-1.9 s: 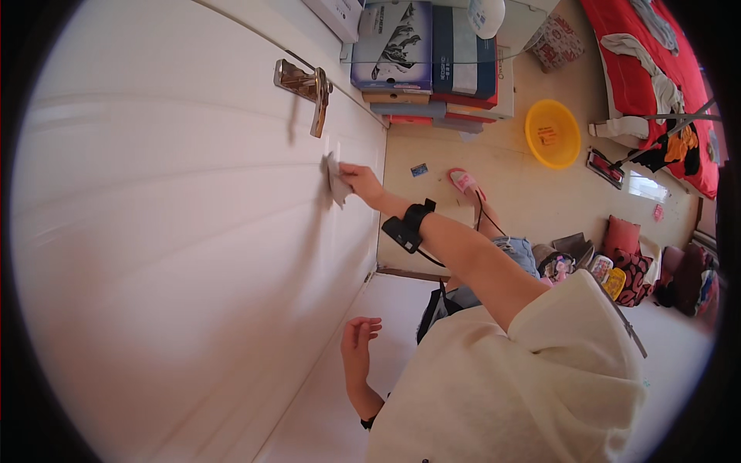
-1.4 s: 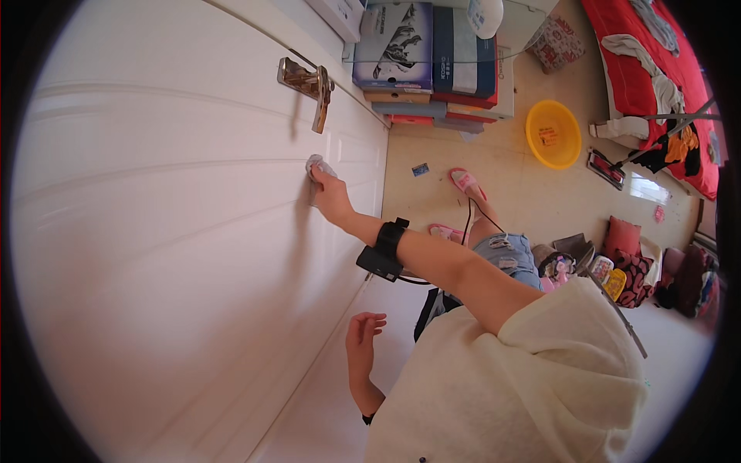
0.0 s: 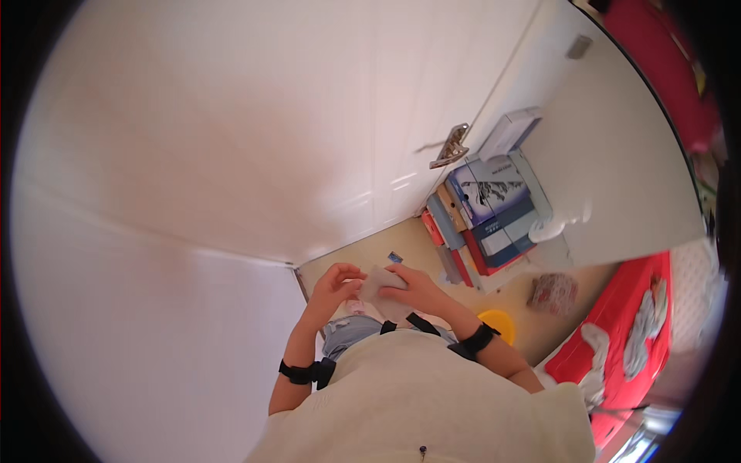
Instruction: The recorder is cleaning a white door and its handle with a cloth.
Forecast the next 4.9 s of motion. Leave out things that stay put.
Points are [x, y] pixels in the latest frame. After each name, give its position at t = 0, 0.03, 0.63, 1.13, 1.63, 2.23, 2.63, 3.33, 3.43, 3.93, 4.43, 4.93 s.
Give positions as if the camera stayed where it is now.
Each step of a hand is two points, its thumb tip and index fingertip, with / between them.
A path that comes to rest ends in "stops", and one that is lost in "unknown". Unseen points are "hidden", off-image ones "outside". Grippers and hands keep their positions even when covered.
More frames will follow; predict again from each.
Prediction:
gray cleaning cloth: [384, 289] [393, 291] [441, 79] [381, 163] [357, 197] [373, 183] [306, 213] [313, 219] [299, 222] [258, 228] [271, 235] [293, 230]
left hand: [357, 281]/[358, 271] [356, 285]/[356, 275] [373, 257]/[379, 262] [381, 239]/[384, 244] [366, 252]/[371, 256] [358, 258]/[361, 260] stops
right hand: [378, 296]/[379, 268] [390, 293]/[391, 269] [450, 91]/[448, 57] [338, 131]/[319, 123] [362, 204]/[345, 206] [375, 186]/[362, 184] [313, 222]/[298, 222] [317, 224]/[302, 225] [303, 228]/[288, 230] [264, 233]/[248, 237] [279, 247]/[269, 247] [299, 234]/[285, 235]

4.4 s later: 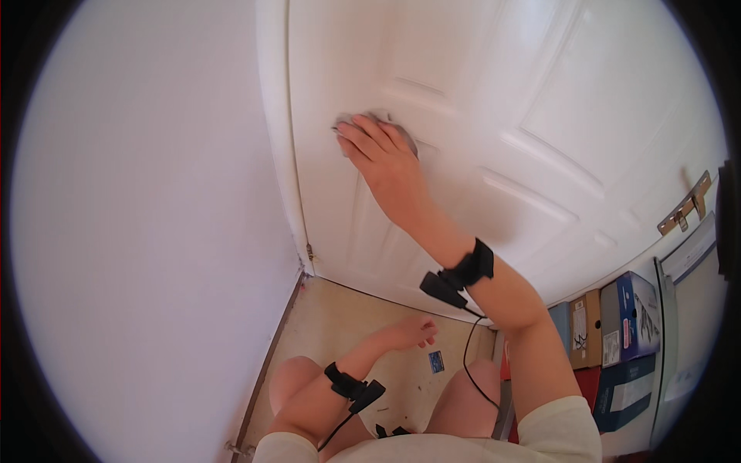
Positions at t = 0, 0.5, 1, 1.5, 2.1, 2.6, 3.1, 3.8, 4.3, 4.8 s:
gray cleaning cloth: [375, 134] [421, 163] [400, 246] [434, 153] [358, 241] [368, 157] [341, 265] [380, 192] [360, 274] [392, 272]
left hand: [437, 330]/[432, 335] [437, 326]/[431, 332] [428, 344]/[423, 345] [425, 350]/[417, 351] [425, 367]/[412, 366] [416, 371]/[407, 369] [393, 394]/[395, 384] [403, 386]/[403, 375] [400, 391]/[400, 378] [408, 378]/[405, 373]
right hand: [361, 173]/[347, 151] [417, 184]/[400, 156] [402, 262]/[386, 247] [423, 176]/[411, 152] [358, 257]/[343, 244] [362, 180]/[342, 158] [345, 277]/[329, 264] [374, 205]/[360, 191] [359, 286]/[349, 272] [390, 288]/[378, 276]

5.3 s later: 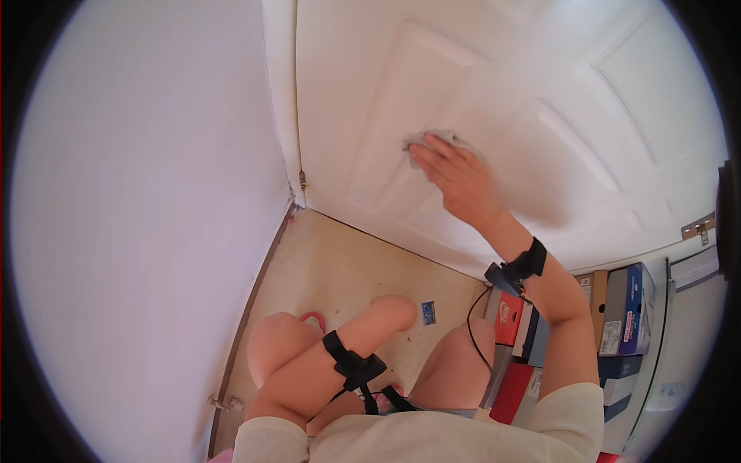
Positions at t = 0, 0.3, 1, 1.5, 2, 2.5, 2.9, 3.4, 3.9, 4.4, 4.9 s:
gray cleaning cloth: [442, 148] [484, 94] [412, 53] [469, 107] [524, 103] [453, 125] [392, 210] [396, 258] [424, 256] [576, 123] [562, 129]
left hand: [399, 322]/[402, 319] [396, 316]/[400, 315] [404, 312]/[405, 311] [406, 311]/[397, 309] [396, 315]/[390, 314] [400, 316]/[390, 310] [376, 342]/[367, 333] [388, 298]/[372, 289] [415, 252]/[415, 240] [425, 247]/[418, 231] [422, 250]/[417, 237]
right hand: [444, 173]/[421, 155] [471, 126]/[455, 96] [413, 89]/[395, 69] [458, 130]/[449, 102] [506, 142]/[490, 118] [450, 145]/[432, 118] [391, 221]/[372, 203] [400, 256]/[393, 239] [431, 274]/[456, 225] [543, 138]/[550, 112] [542, 149]/[539, 120]

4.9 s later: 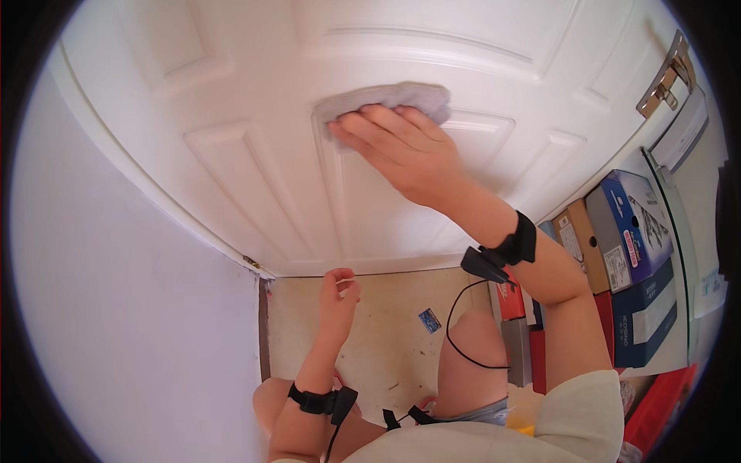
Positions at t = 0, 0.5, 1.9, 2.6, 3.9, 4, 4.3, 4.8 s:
gray cleaning cloth: [388, 110] [522, 133] [446, 162] [418, 211] [441, 123] [423, 119] [364, 141] [365, 249]
left hand: [359, 283]/[352, 272] [363, 286]/[356, 275] [357, 301]/[350, 289] [369, 305]/[362, 290] [374, 304]/[368, 289] [375, 304]/[369, 289] [386, 323]/[383, 324] [388, 353]/[383, 349]
right hand: [380, 144]/[349, 124] [502, 159]/[494, 131] [421, 191]/[412, 168] [423, 220]/[396, 210] [438, 150]/[411, 117] [426, 148]/[394, 117] [355, 166]/[326, 145] [366, 259]/[346, 248]

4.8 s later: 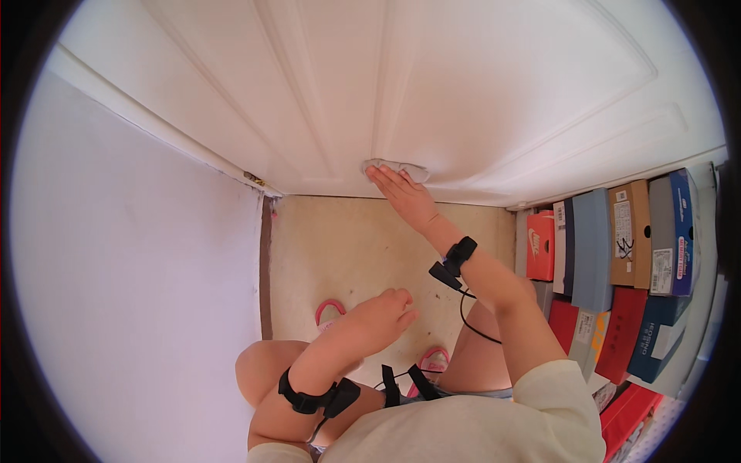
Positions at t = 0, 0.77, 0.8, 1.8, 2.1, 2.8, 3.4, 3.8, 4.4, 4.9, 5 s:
gray cleaning cloth: [395, 171] [427, 189] [433, 189] [586, 126] [635, 128] [616, 96] [585, 180] [681, 126] [606, 131] [693, 91] [669, 99]
left hand: [416, 312]/[406, 303] [426, 310]/[414, 296] [427, 308]/[414, 295] [415, 279]/[400, 264] [407, 275]/[397, 258] [411, 277]/[397, 261] [401, 280]/[391, 262] [400, 279]/[390, 261] [405, 283]/[394, 267] stops
right hand: [394, 184]/[371, 168] [427, 205]/[412, 188] [433, 206]/[417, 188] [578, 161]/[568, 138] [631, 163]/[650, 113] [601, 116]/[609, 93] [598, 176]/[593, 165] [666, 130]/[686, 122] [589, 151]/[602, 118] [671, 107]/[683, 73] [646, 115]/[658, 76]

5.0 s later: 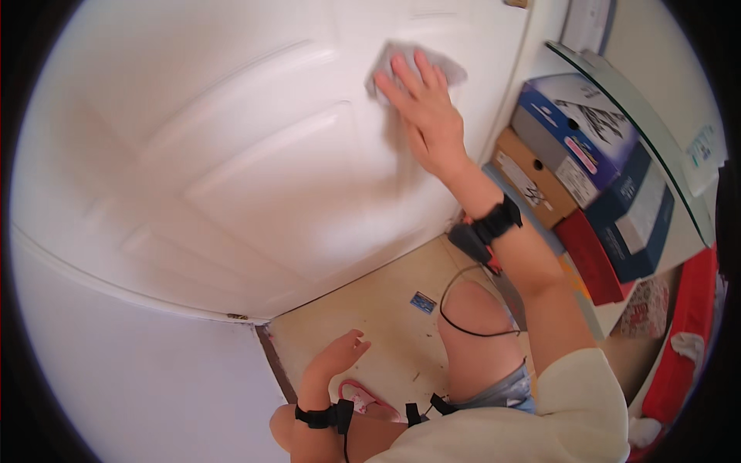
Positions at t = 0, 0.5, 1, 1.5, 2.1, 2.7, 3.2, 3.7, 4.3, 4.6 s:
gray cleaning cloth: [415, 73] [413, 231] [436, 101] [446, 101] [420, 218] [457, 107] [438, 191] [486, 106] [438, 223] [394, 238]
left hand: [369, 344]/[360, 335] [371, 357]/[361, 349] [366, 349]/[357, 341] [347, 353]/[341, 346] [352, 351]/[345, 344] [349, 345]/[344, 337] [345, 349]/[341, 340] [356, 342]/[352, 334] [355, 358]/[350, 349] [358, 355]/[354, 346]
right hand: [413, 106]/[379, 78] [416, 249]/[397, 247] [434, 135]/[407, 115] [453, 131]/[435, 99] [420, 231]/[423, 214] [426, 118]/[450, 90] [441, 182]/[451, 185] [465, 109]/[487, 90] [434, 218]/[448, 214] [391, 244]/[404, 232]

